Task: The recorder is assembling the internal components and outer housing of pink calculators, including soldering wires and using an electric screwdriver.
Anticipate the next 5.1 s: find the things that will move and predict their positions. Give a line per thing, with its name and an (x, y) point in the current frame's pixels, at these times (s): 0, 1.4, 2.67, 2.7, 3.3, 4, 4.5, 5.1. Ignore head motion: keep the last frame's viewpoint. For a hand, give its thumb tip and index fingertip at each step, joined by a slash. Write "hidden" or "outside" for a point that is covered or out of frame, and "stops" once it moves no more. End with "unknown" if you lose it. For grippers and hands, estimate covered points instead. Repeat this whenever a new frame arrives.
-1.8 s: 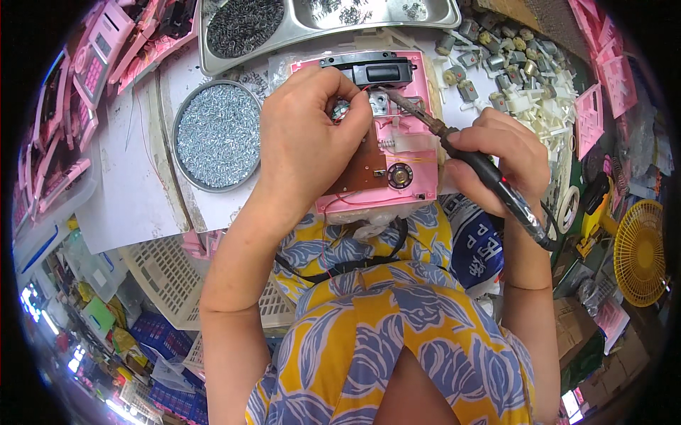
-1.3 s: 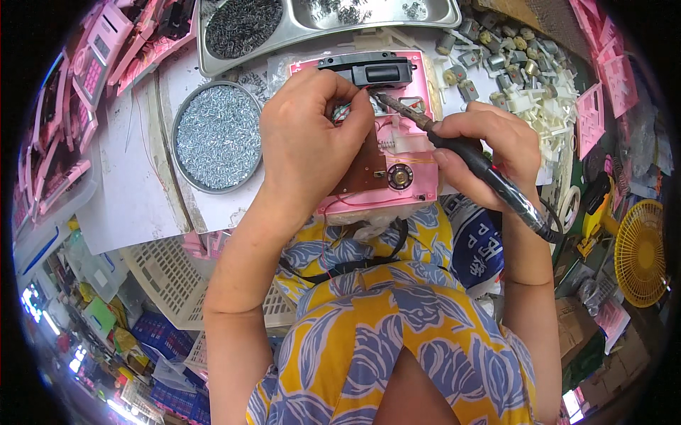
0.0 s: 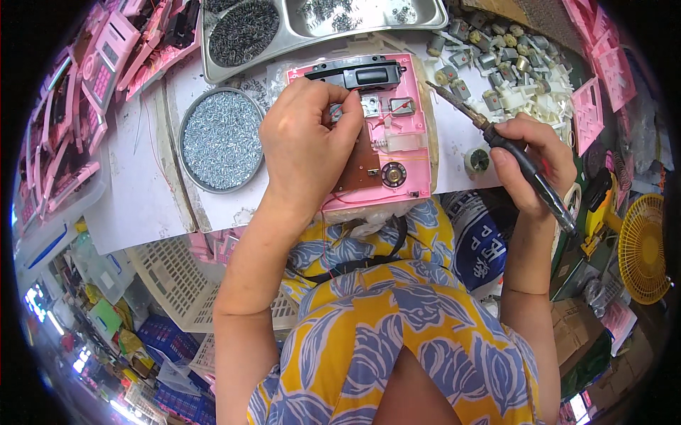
black-handled soldering iron: (507, 148) (496, 210) (509, 205) (508, 205) (492, 212) (620, 260) (621, 220) hidden
left hand: (350, 100)/(340, 103) (389, 161)/(389, 155) (379, 174)/(395, 161) (377, 176)/(395, 163) (380, 184)/(397, 169) (373, 182)/(388, 168) (381, 164)/(390, 150) (378, 178)/(389, 160)
right hand: (491, 152)/(500, 127) (483, 210)/(484, 194) (503, 207)/(503, 184) (500, 208)/(501, 186) (471, 212)/(472, 196) (628, 246)/(627, 242) (620, 196)/(614, 191) (401, 194)/(411, 159)

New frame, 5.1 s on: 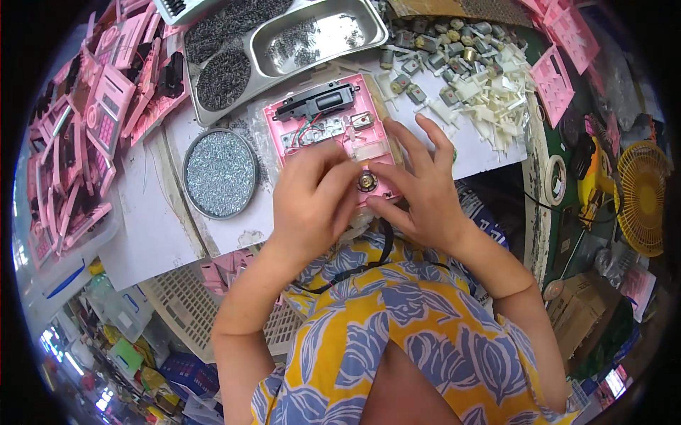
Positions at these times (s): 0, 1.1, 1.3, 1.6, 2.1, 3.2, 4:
pink calculator body with circuit board: (332, 142) (331, 164) (334, 150) stops
pink plastic back cover: hidden hidden hidden hidden outside (454, 69) (332, 144)
left hand: (351, 187)/(355, 170) (329, 152)/(330, 130) (335, 190)/(337, 140) (337, 205)/(344, 143) (341, 199)/(349, 138) (346, 203)/(351, 130) (308, 188)/(273, 140)
right hand: (377, 198)/(378, 165) (357, 145)/(362, 138) (411, 22)/(416, 18) outside outside (533, 107)/(534, 83) (384, 167)/(378, 127)

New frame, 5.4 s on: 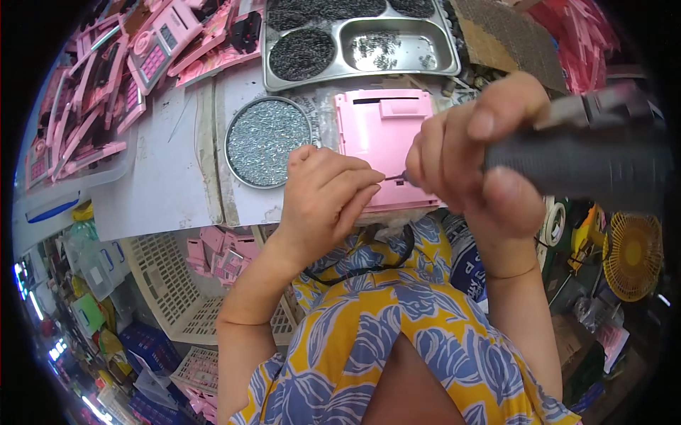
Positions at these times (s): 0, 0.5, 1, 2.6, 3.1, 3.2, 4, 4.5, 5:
pink calculator body with circuit board: (392, 208) (392, 208) (392, 208) hidden hidden (488, 173) hidden hidden hidden
gray electric screwdriver: (559, 165) (544, 153) (565, 220) (583, 212) (543, 150) (543, 133) (536, 61) (547, 58) (516, 105)
left hand: (372, 188)/(374, 181) (340, 161)/(333, 151) (273, 128)/(265, 135) (426, 202)/(423, 197) (415, 174)/(401, 176) (414, 175)/(413, 168) (279, 147)/(272, 143) (304, 127)/(298, 126) (368, 160)/(361, 157)
right hand: (499, 170)/(473, 99) (466, 173)/(455, 114) (502, 222)/(505, 180) (536, 216)/(532, 171) (457, 134)/(474, 126) (464, 132)/(472, 113) (471, 63)/(470, 51) (503, 57)/(482, 26) (424, 108)/(432, 72)

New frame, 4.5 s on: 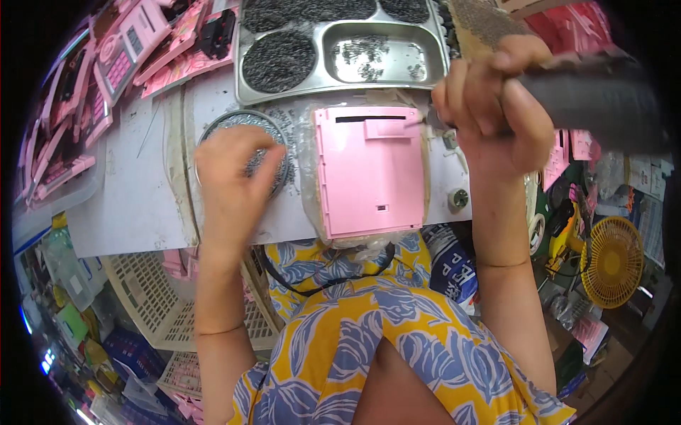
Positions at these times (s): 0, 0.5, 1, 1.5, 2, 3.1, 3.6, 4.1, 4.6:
pink plastic back cover: (370, 170) (370, 170) (370, 170) (370, 170) (370, 170) (370, 170) (370, 170) (370, 170) (235, 246)
gray electric screwdriver: (564, 101) (524, 183) (486, 147) (419, 52) (420, 75) (425, 202) (436, 279) (425, 295) (607, 251)
left hand: (277, 146)/(270, 146) (347, 185)/(339, 184) (337, 182)/(329, 179) (302, 150)/(285, 157) (324, 157)/(317, 148) (310, 188)/(306, 181) (328, 225)/(327, 203) (326, 156)/(321, 132) (189, 267)/(160, 244)
right hand: (517, 98)/(500, 56) (436, 203)/(443, 131) (376, 179)/(392, 116) (304, 86)/(323, 73) (334, 112)/(316, 70) (364, 228)/(341, 142) (338, 287)/(350, 220) (322, 276)/(330, 268) (632, 300)/(645, 254)

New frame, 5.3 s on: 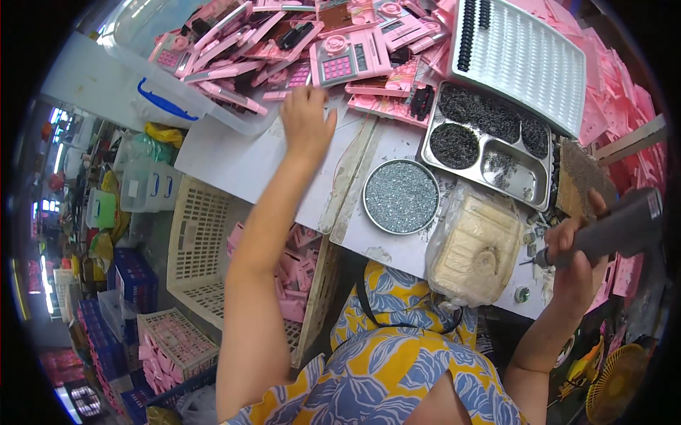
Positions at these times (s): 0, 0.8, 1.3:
pink calculator body with circuit board: hidden (477, 228) (477, 244)
left hand: (333, 111)/(324, 99) (430, 232)/(436, 215) (440, 282)/(460, 237)
right hand: (580, 260)/(590, 189) (520, 235)/(486, 214) (500, 239)/(508, 250)

